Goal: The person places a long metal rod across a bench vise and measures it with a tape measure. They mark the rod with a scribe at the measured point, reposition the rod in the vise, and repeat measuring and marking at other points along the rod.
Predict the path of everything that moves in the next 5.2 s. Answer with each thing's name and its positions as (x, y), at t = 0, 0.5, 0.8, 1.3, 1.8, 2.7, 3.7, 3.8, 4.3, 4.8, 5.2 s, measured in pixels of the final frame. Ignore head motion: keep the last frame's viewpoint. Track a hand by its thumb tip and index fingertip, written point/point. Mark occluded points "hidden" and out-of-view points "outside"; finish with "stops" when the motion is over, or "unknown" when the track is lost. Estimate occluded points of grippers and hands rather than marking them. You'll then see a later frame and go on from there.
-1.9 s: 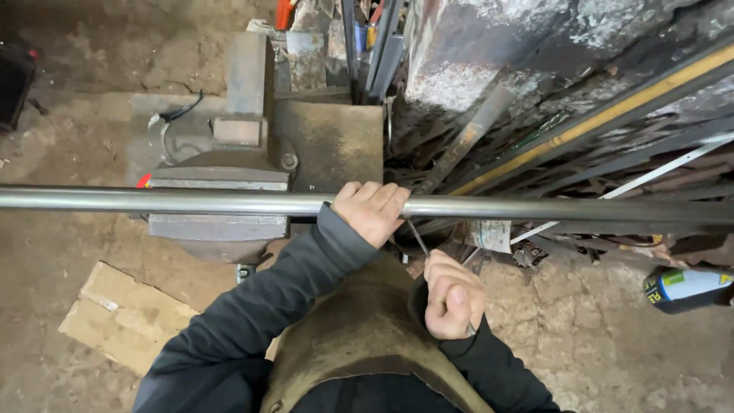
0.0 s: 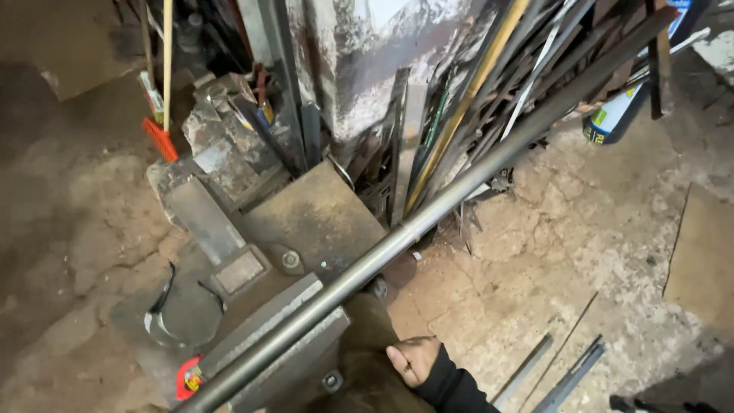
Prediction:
long steel rod: hidden (422, 221) (417, 228) (407, 241) (405, 245) (390, 280) (397, 270) (394, 266) (395, 264) (402, 262) (400, 263)
thin metal scribe: (409, 363) (366, 326) (380, 313) (408, 288) (445, 255) hidden (498, 177) (498, 173) (503, 174) stops
right hand: (391, 352)/(404, 365) (358, 338)/(355, 328) (366, 325)/(378, 323) (423, 262)/(428, 271) (431, 249)/(432, 263) (473, 224)/(470, 203) (475, 219)/(477, 200) (479, 211)/(478, 200) (477, 208)/(479, 196) stops

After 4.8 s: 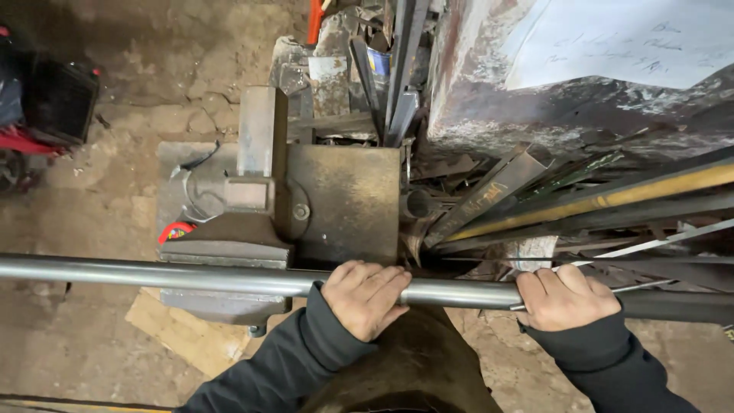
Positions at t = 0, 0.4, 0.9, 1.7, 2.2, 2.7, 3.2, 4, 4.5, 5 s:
thin metal scribe: (585, 295) (584, 293) (581, 296) (583, 294) (585, 293) (584, 294) (582, 294) (580, 318) (467, 381) (473, 397)
right hand: (527, 293)/(536, 293) (528, 296)/(536, 293) (518, 304)/(535, 297) (520, 304)/(533, 294) (522, 301)/(535, 294) (521, 299)/(535, 294) (520, 305)/(534, 296) (495, 307)/(523, 291) (439, 365)/(465, 372) (443, 378)/(463, 387)

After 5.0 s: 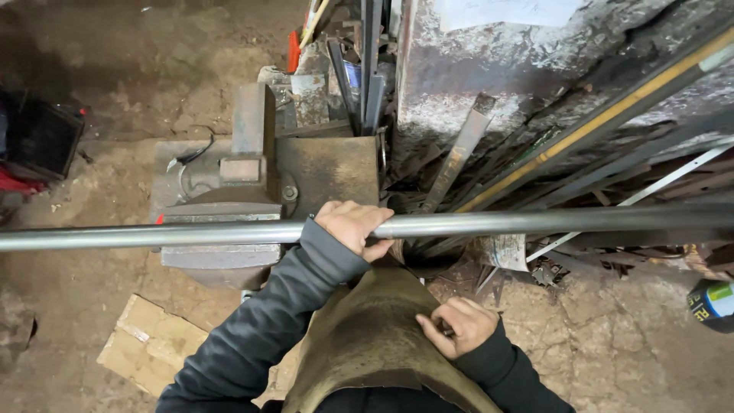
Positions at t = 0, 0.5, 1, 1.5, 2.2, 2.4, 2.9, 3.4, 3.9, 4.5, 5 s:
long steel rod: (399, 226) (400, 231) (404, 216) (409, 210) (401, 214) (396, 213) stops
thin metal scribe: (450, 332) (470, 307) (446, 354) (468, 386) (432, 367) (413, 339) (394, 309) (394, 296) (395, 293) (394, 294) (403, 308)
left hand: (390, 241)/(389, 213) (392, 244)/(392, 217) (395, 232)/(395, 207) (397, 226)/(396, 194) (389, 230)/(389, 198) (388, 230)/(388, 201) stops
right hand: (422, 318)/(440, 324) (469, 286)/(463, 308) (465, 320)/(452, 343) (492, 359)/(473, 381) (423, 381)/(432, 382) (407, 356)/(413, 351) (390, 327)/(396, 318) (391, 309)/(395, 308) (392, 305)/(397, 304) (393, 303)/(398, 306) (404, 315)/(408, 320)

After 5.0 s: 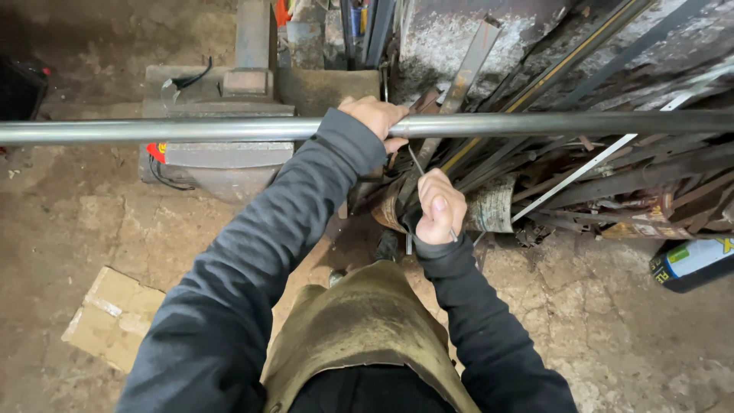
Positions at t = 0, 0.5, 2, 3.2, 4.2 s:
long steel rod: (411, 126) (408, 128) (405, 138) (409, 142) (404, 146)
thin metal scribe: (432, 192) (430, 188) (563, 156) (559, 140) (510, 136)
left hand: (400, 143)/(405, 114) (400, 145)/(405, 118) (363, 150)/(361, 130) (404, 153)/(402, 126) (402, 154)/(404, 127)
right hand: (438, 190)/(434, 211) (432, 183)/(432, 207) (504, 148)/(526, 123) (509, 144)/(520, 133) (512, 175)/(510, 149)

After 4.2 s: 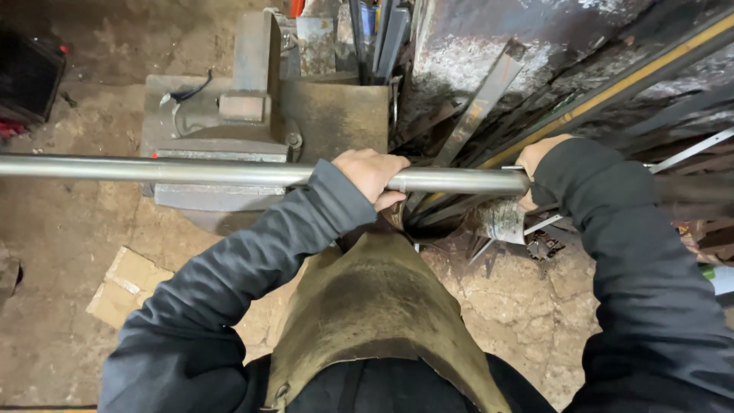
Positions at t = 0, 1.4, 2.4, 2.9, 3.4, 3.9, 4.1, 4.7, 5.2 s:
long steel rod: (407, 179) (423, 177) (425, 176) (416, 177) (414, 174) (415, 169) stops
thin metal scribe: (528, 168) (474, 253) (476, 256) (473, 264) (487, 252) (467, 210) (464, 196) (469, 197) (456, 223)
left hand: (402, 197)/(405, 166) (413, 193)/(409, 168) (414, 191)/(411, 167) (407, 190)/(404, 165) (403, 182)/(404, 175) (406, 175)/(399, 176) (406, 176)/(399, 178) stops
right hand: (526, 213)/(527, 180) (469, 231)/(460, 252) (465, 236)/(463, 257) (477, 247)/(470, 277) (508, 300)/(492, 319) (486, 227)/(478, 254) (490, 192)/(478, 222) (490, 183)/(474, 215) (442, 221)/(460, 243)

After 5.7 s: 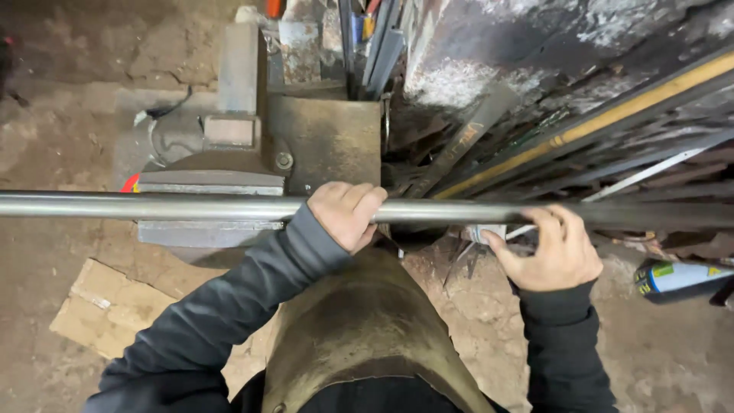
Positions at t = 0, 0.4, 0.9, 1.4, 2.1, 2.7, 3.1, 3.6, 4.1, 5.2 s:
long steel rod: (392, 211) (382, 208) (379, 199) (380, 200) (383, 210) (385, 209) (388, 210) (388, 207) (387, 204) (392, 201)
thin metal scribe: (514, 229) (557, 208) (557, 189) (562, 198) (571, 217) (575, 217) (572, 221) (577, 219) (578, 210) (511, 296)
left hand: (371, 225)/(382, 194) (359, 210)/(364, 194) (354, 210)/(367, 192) (358, 193)/(354, 189) (351, 202)/(347, 202) (348, 201)/(342, 202) (347, 204)/(344, 200) (347, 198)/(342, 202) (344, 201)/(343, 192) (416, 298)/(406, 256)
right hand: (495, 224)/(532, 220) (514, 209)/(530, 207) (515, 224)/(520, 205) (520, 197)/(533, 199) (530, 208)/(545, 215) (542, 206)/(548, 212) (525, 192)/(550, 214) (550, 203)/(550, 207) (536, 209)/(544, 202) (492, 290)/(470, 280)

